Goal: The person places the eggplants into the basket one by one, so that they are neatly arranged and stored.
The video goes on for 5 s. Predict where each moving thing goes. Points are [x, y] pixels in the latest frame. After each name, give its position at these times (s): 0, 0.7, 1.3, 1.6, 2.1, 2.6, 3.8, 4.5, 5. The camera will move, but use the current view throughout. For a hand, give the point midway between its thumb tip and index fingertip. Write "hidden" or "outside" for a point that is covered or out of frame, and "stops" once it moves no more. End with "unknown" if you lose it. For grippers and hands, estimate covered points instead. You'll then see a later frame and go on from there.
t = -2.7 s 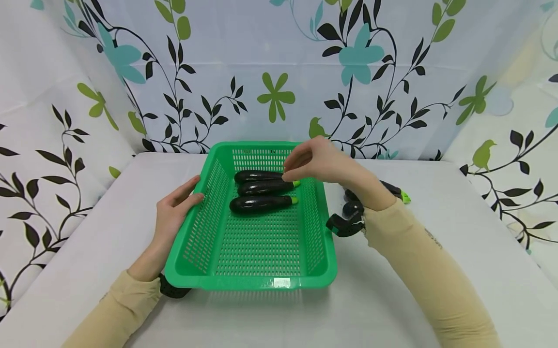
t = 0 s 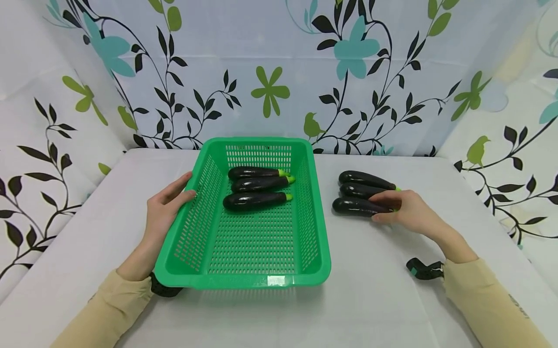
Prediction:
dark purple eggplant with green stem: [364, 207] [363, 198] [355, 196] [346, 192] [327, 188] [303, 184] [243, 177] [238, 193] [236, 200]
right hand: [365, 209] [367, 202] [359, 199] [351, 195] [332, 191] [307, 186] [248, 175] [240, 189] [239, 199]

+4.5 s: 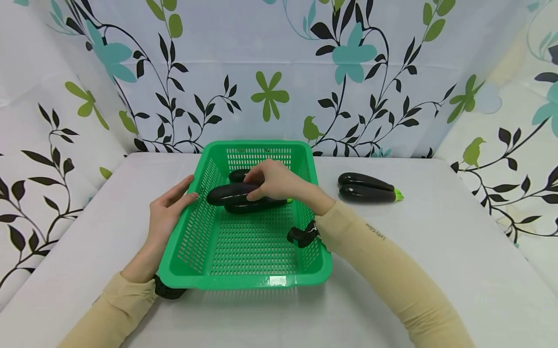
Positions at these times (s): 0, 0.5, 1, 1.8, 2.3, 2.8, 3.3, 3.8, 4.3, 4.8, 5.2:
dark purple eggplant with green stem: [241, 194] [239, 200] [249, 212] [258, 215] [261, 214] [262, 220] [266, 231] stops
right hand: [241, 192] [241, 201] [249, 212] [256, 215] [259, 210] [258, 208] [256, 208] [259, 184] [318, 166] [353, 176] [363, 179]

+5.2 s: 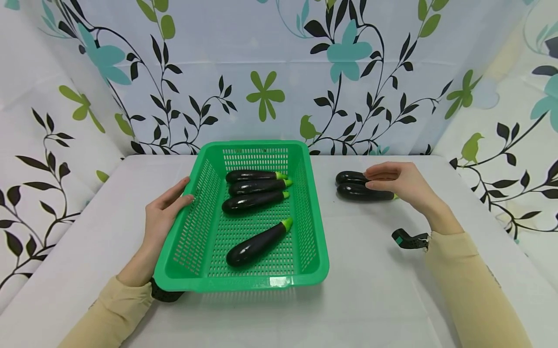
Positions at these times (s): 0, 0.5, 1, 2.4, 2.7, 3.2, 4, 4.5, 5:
dark purple eggplant with green stem: [366, 192] [366, 192] [366, 191] [362, 195] [362, 194] [361, 192] [353, 183] [346, 181] [317, 187]
right hand: [360, 177] [365, 183] [365, 188] [359, 194] [359, 194] [358, 191] [351, 183] [344, 181] [321, 189]

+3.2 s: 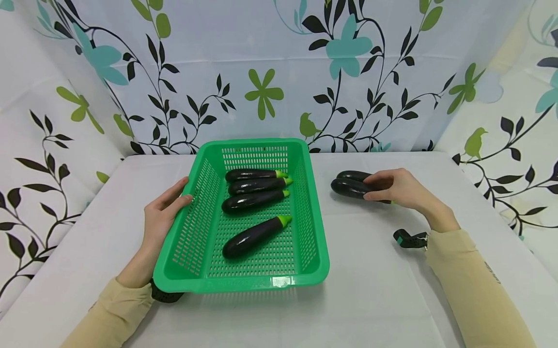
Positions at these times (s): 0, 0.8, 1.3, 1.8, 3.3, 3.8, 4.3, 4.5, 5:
dark purple eggplant with green stem: [361, 190] [353, 181] [346, 180] [318, 186] [234, 227] [240, 246] [244, 254] [252, 256] [246, 239]
right hand: [358, 189] [351, 182] [345, 180] [320, 188] [234, 222] [239, 240] [243, 248] [248, 251] [246, 235]

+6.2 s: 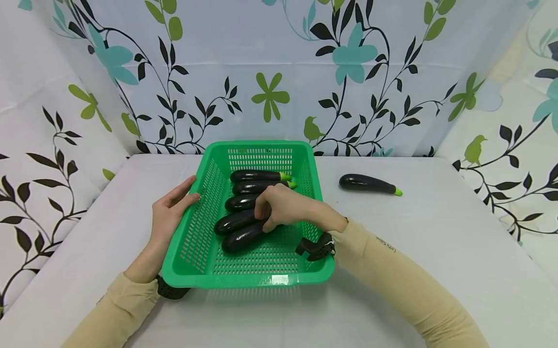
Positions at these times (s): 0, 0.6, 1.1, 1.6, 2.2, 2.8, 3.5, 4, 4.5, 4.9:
dark purple eggplant with green stem: [369, 184] [369, 184] [369, 184] [369, 184] [367, 182] [364, 183] [353, 172] [331, 177] [320, 183] [310, 183]
right hand: [256, 225] [251, 215] [304, 161] [365, 166] [365, 182] [363, 184] [350, 173] [332, 180] [321, 186] [310, 187]

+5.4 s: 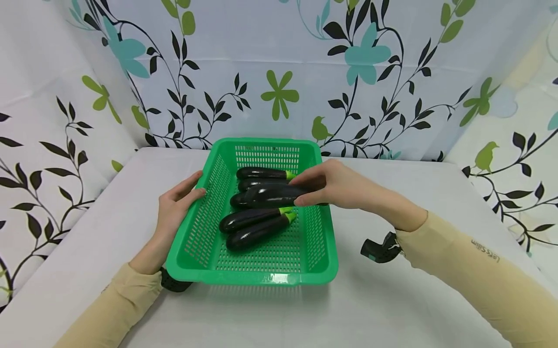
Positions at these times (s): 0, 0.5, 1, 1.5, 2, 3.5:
dark purple eggplant with green stem: [281, 197] [254, 203] [236, 205] [242, 227] [250, 248] [257, 266]
right hand: [288, 195] [258, 200] [240, 202] [244, 224] [250, 245] [297, 225]

